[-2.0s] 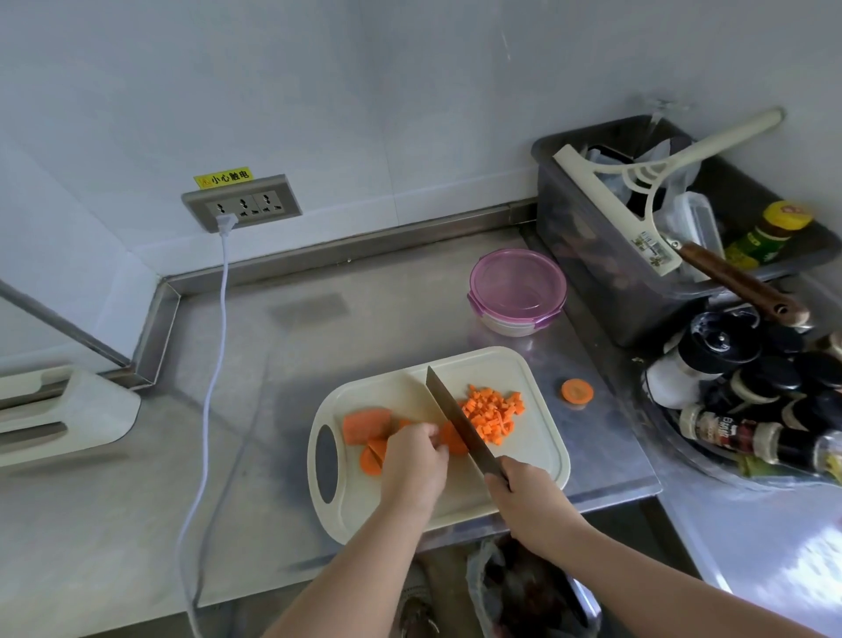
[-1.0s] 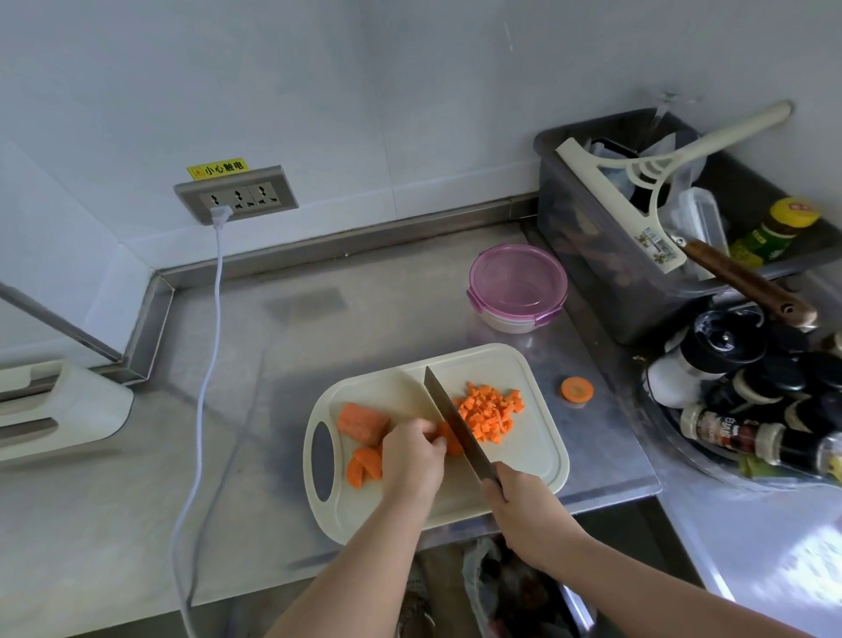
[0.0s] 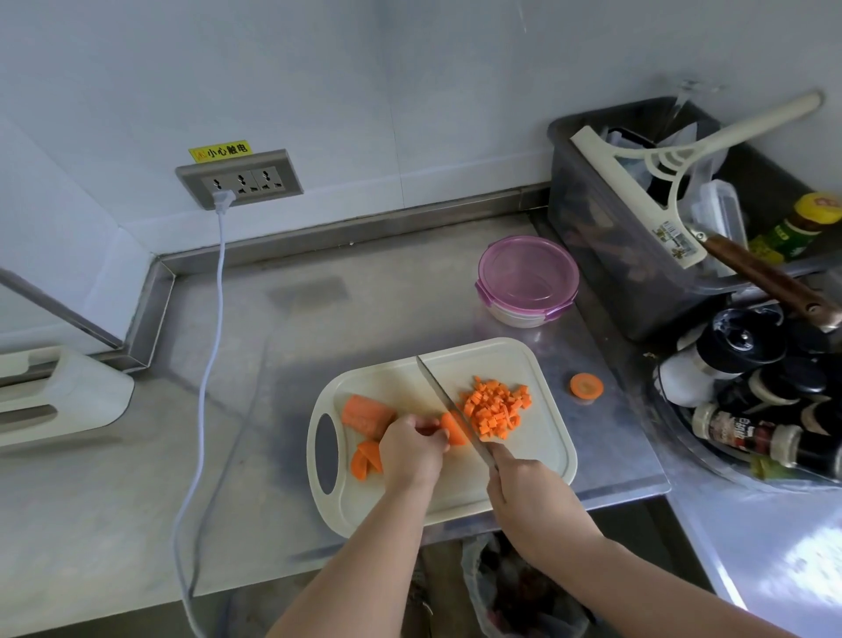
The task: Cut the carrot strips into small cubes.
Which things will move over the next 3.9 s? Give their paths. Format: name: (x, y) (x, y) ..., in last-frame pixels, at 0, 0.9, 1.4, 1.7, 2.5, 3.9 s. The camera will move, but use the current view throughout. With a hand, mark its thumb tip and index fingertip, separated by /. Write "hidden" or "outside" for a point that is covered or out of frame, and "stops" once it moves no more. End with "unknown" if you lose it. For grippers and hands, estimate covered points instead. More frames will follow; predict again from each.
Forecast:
right hand: (492, 461)/(480, 442) (485, 469)/(479, 459) (485, 473)/(476, 455) (492, 472)/(483, 454) (486, 476)/(479, 463) (491, 493)/(477, 460)

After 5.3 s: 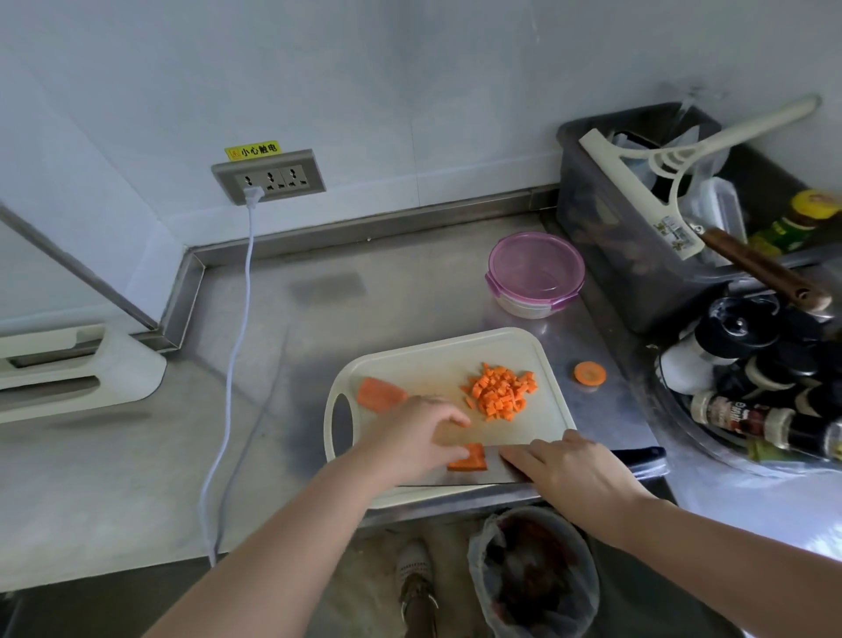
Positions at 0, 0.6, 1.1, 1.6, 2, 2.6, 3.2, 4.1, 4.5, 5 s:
kitchen cleaver: (507, 464) (521, 473) (560, 454) (547, 416) (511, 434) (510, 433) (508, 424) (514, 423) (506, 426) (497, 427)
bunch of carrot slices and strips: (467, 456) (462, 449) (454, 454) (461, 448) (461, 440) (463, 443) (460, 446) (460, 446) (462, 443) (462, 426)
left hand: (468, 450)/(471, 422) (467, 448)/(476, 432) (458, 439)/(469, 421) (463, 448)/(470, 423) (459, 439)/(462, 421) (461, 440)/(467, 417) (444, 416)/(453, 393) (464, 420)/(460, 408) (470, 452)/(466, 417) (465, 423)/(456, 404)
right hand: (547, 482)/(499, 442) (595, 509)/(536, 458) (657, 501)/(600, 455) (581, 428)/(553, 404) (538, 459)/(518, 450) (534, 456)/(516, 449) (531, 450)/(514, 448) (538, 448)/(521, 446) (531, 450)/(514, 447) (519, 447)/(500, 439)

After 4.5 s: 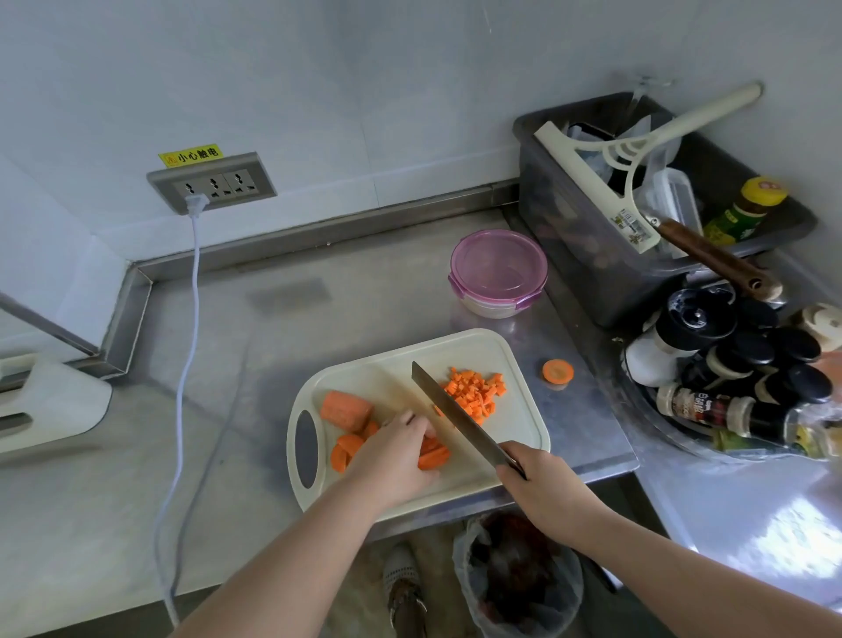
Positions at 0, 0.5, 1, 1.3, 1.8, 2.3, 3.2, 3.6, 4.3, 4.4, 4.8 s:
kitchen cleaver: (475, 433) (466, 434) (459, 433) (458, 435) (461, 431) (454, 433) (456, 431) (454, 435) (451, 440) stops
bunch of carrot slices and strips: (432, 454) (431, 435) stops
left hand: (440, 463)/(436, 425) (434, 432)/(425, 412) (433, 431)/(419, 402) (433, 430)/(417, 403) (432, 425)/(419, 404) (431, 429)/(426, 417) (435, 428)/(427, 411) (433, 433)/(424, 418) (430, 427)/(424, 419) stops
right hand: (501, 457)/(485, 454) (488, 454)/(470, 446) (481, 452)/(468, 446) (483, 451)/(469, 443) (481, 446)/(469, 442) (485, 474)/(471, 436) (476, 457)/(470, 437) (483, 461)/(470, 437) (484, 485)/(467, 450) stops

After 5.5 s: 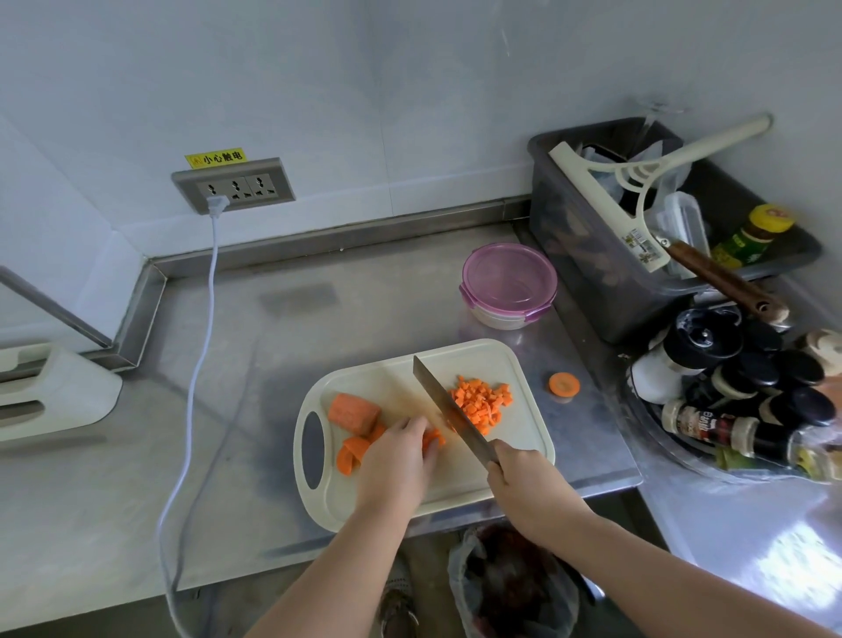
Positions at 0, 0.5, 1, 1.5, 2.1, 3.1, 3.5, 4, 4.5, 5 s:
kitchen cleaver: (468, 431) (455, 449) (450, 453) (448, 455) (465, 436) (444, 455) (444, 456) (448, 450) (482, 419) (494, 413)
bunch of carrot slices and strips: (434, 441) (427, 441) (425, 442) (426, 440) (424, 443) (422, 448) (420, 449) (421, 445) (440, 407) hidden
left hand: (439, 429)/(431, 426) (422, 432)/(418, 425) (424, 438)/(419, 436) (421, 438)/(417, 435) (429, 436)/(419, 429) (417, 444)/(414, 438) (419, 442)/(413, 436) (424, 437)/(415, 432) (439, 405)/(434, 399) (373, 376)/(386, 369)
right hand: (491, 454)/(484, 462) (479, 477)/(469, 463) (478, 490)/(467, 470) (477, 495)/(462, 464) (492, 471)/(480, 467) (472, 484)/(461, 472) (470, 499)/(460, 474) (472, 484)/(468, 479) (502, 441)/(501, 456) (520, 428)/(507, 397)

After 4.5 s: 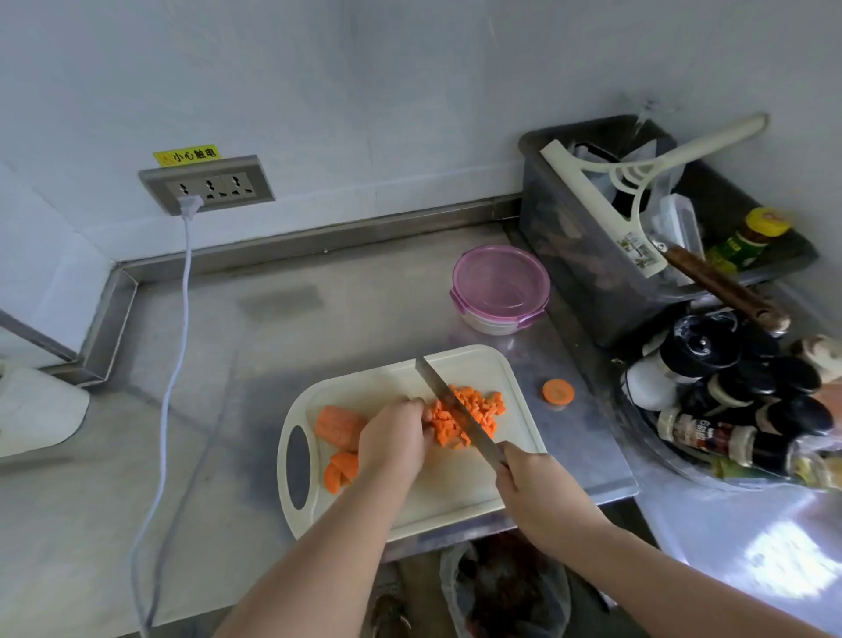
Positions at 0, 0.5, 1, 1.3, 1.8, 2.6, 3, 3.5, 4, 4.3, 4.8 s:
kitchen cleaver: (476, 431) (488, 426) (481, 425) (464, 429) (467, 430) (474, 436) (474, 434) (480, 430) (440, 451) (442, 450) (451, 442)
half-round carrot slice: hidden (376, 474) (376, 474) (376, 474) (376, 474) (378, 469) (406, 473) (417, 471) (417, 454) stops
left hand: (430, 417)/(425, 410) (361, 389)/(375, 381) (328, 424)/(337, 411) (358, 472)/(354, 440) (355, 472)/(341, 459) (384, 463)/(366, 445) (399, 477)/(400, 449) (395, 466)/(417, 436) (420, 468)/(415, 433) (350, 467)/(357, 440) (326, 465)/(322, 456)
right hand: (497, 455)/(496, 470) (515, 441)/(501, 409) (501, 455)/(510, 476) (484, 458)/(489, 478) (485, 457)/(488, 479) (495, 463)/(496, 485) (495, 461)/(499, 482) (501, 457)/(505, 480) (457, 479)/(462, 499) (454, 477)/(453, 488) (464, 470)/(469, 489)

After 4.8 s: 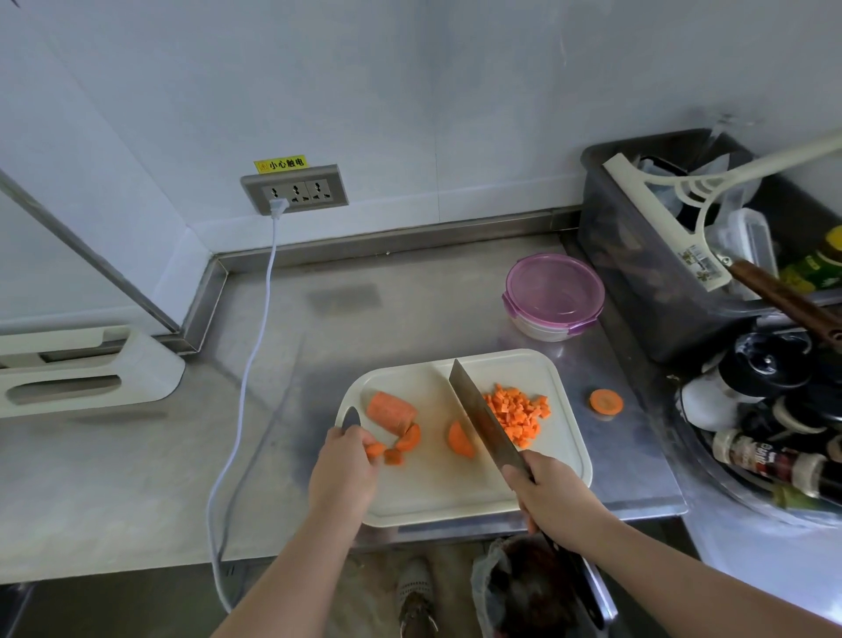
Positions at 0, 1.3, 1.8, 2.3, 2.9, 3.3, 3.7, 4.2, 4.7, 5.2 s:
kitchen cleaver: (493, 435) (493, 439) (482, 442) (478, 442) (475, 439) (474, 441) (473, 442) (472, 436) (472, 441) (470, 442)
left hand: (376, 444)/(372, 436) (434, 424)/(441, 403) (451, 431)/(451, 426) (451, 430)/(448, 424) (451, 433)/(454, 433) (456, 428)/(456, 428) (458, 430)/(456, 426) (453, 425)/(447, 423) (454, 433)/(460, 436) (457, 433)/(457, 431)
right hand: (504, 463)/(508, 482) (505, 466)/(506, 484) (486, 469)/(491, 484) (485, 467)/(484, 476) (491, 468)/(484, 441) (489, 482)/(482, 451) (495, 492)/(487, 453) (495, 474)/(484, 461) (492, 479)/(482, 458) (487, 475)/(484, 464)

